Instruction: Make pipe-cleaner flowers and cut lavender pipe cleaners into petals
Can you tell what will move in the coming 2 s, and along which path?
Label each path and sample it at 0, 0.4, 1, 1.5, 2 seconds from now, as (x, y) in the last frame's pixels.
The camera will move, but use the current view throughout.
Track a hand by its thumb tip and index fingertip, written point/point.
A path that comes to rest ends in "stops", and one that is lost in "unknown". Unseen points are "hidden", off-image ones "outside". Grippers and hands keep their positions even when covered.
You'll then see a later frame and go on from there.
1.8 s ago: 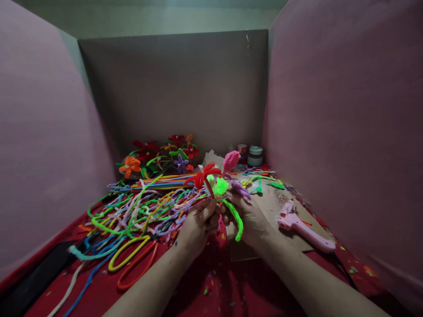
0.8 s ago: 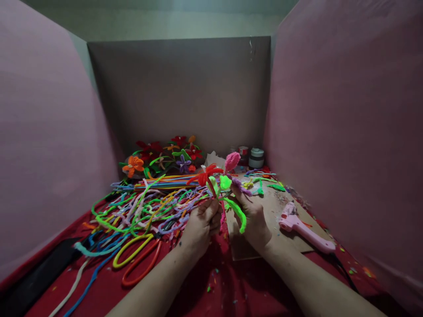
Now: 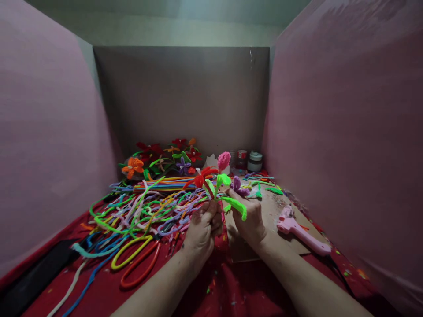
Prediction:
pipe-cleaner flower sprig with red, pink and lavender blooms: (220, 183) (214, 180) (208, 178) (205, 183) (212, 187)
left hand: (221, 201)/(214, 214) (214, 199)/(217, 209) (213, 198)/(216, 202) (217, 204)/(217, 202) (216, 204)/(211, 202)
right hand: (233, 200)/(225, 189) (238, 202)/(225, 186) (231, 205)/(222, 199) (228, 210)/(218, 202) (241, 194)/(235, 194)

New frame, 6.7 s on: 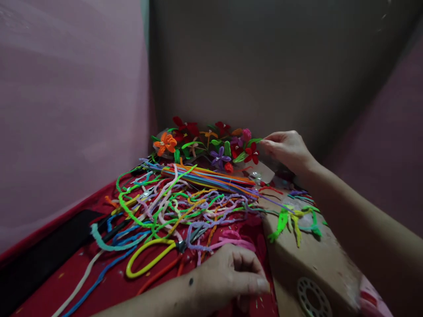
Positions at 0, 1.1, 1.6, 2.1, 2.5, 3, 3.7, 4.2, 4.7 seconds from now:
bunch of hot-pink petals: (251, 232) (251, 232) (251, 232) (251, 232) (251, 232) (258, 228) (278, 230) (285, 231) (289, 229)

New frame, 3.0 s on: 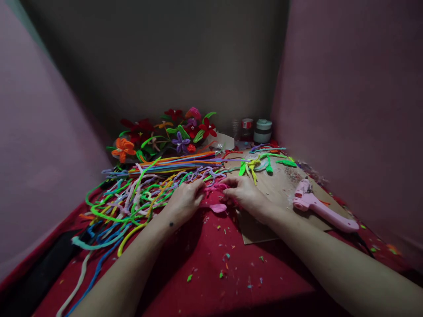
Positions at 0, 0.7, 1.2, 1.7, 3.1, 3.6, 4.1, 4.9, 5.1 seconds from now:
bunch of hot-pink petals: (217, 187) (230, 181) (240, 181) (237, 177) (271, 171) (267, 173) (263, 177) (271, 173) (271, 173)
light-pink pipe-cleaner loop: (215, 208) (215, 208) (215, 208) (215, 208) (215, 210) (227, 194) (241, 194) (230, 183) (232, 181)
left hand: (206, 192)/(206, 195) (227, 184)/(228, 185) (214, 188)/(213, 190) (227, 181)/(223, 183) (203, 207)/(203, 211) (218, 196)/(215, 200) (234, 199)/(232, 202) (229, 189)/(228, 187) (229, 188)/(228, 184)
right hand: (225, 193)/(218, 188) (236, 188)/(228, 173) (242, 180)/(242, 171) (245, 163)/(243, 164) (268, 161)/(268, 154) (269, 162)/(271, 152) (266, 163)/(264, 153) (233, 179)/(232, 167) (234, 176)/(236, 164)

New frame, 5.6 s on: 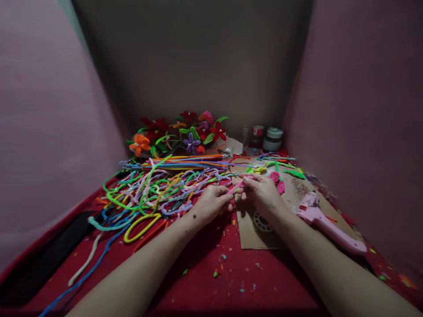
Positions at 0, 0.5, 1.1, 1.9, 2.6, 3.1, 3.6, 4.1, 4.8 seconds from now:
light-pink pipe-cleaner loop: (237, 188) (240, 185) (231, 177) hidden hidden (222, 187) stops
left hand: (236, 195)/(235, 204) (238, 193)/(233, 204) (226, 180)/(221, 190) (254, 174)/(247, 176) (260, 166)/(253, 173) (194, 154)/(193, 152) (180, 169)/(183, 164) (175, 167)/(179, 158) (184, 177)/(182, 181)
right hand: (242, 179)/(242, 176) (239, 188)/(240, 175) (216, 214)/(221, 220) (217, 213)/(220, 219) (219, 210)/(226, 215) (220, 208)/(226, 218) (224, 180)/(224, 187) (221, 160)/(218, 152) (215, 164)/(211, 162)

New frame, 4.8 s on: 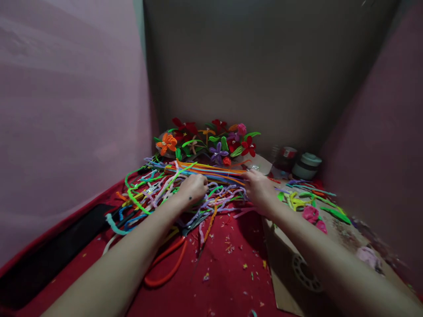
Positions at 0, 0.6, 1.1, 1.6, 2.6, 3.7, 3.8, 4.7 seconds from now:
thin dark wire: hidden hidden hidden hidden (271, 186) (258, 182) (255, 186) (247, 189)
left hand: (209, 188)/(206, 193) (196, 164)/(194, 167) (196, 162)/(194, 165) (198, 167)/(199, 170) (222, 197)/(220, 204) (206, 168)/(202, 177) (210, 171)/(200, 181) (156, 254)/(164, 248)
right hand: (246, 181)/(239, 177) (230, 203)/(218, 203) (222, 186)/(214, 185) (203, 198)/(203, 204) (307, 191)/(299, 190) (297, 194)/(299, 196) (296, 193)/(295, 195) (281, 201)/(284, 202)

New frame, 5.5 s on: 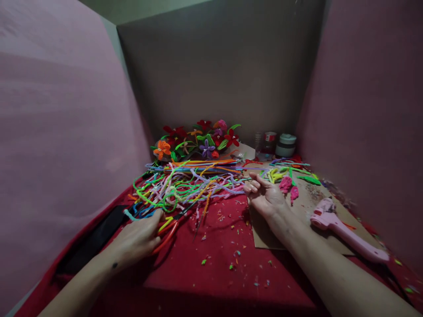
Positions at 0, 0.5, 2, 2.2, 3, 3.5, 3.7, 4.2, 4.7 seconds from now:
scissors with yellow and red handles: (168, 228) (181, 233) (194, 226) (199, 225) (168, 221) (157, 215) stops
lavender pipe cleaner: hidden hidden hidden hidden (215, 193) (217, 185) (232, 181) (213, 162) (205, 180)
left hand: (158, 236)/(161, 231) (179, 240)/(179, 239) (188, 229)/(186, 230) (194, 229)/(192, 230) (171, 220)/(178, 216) (207, 194)/(209, 196) (204, 192)/(205, 196) (208, 168)/(211, 166) (191, 161)/(197, 160)

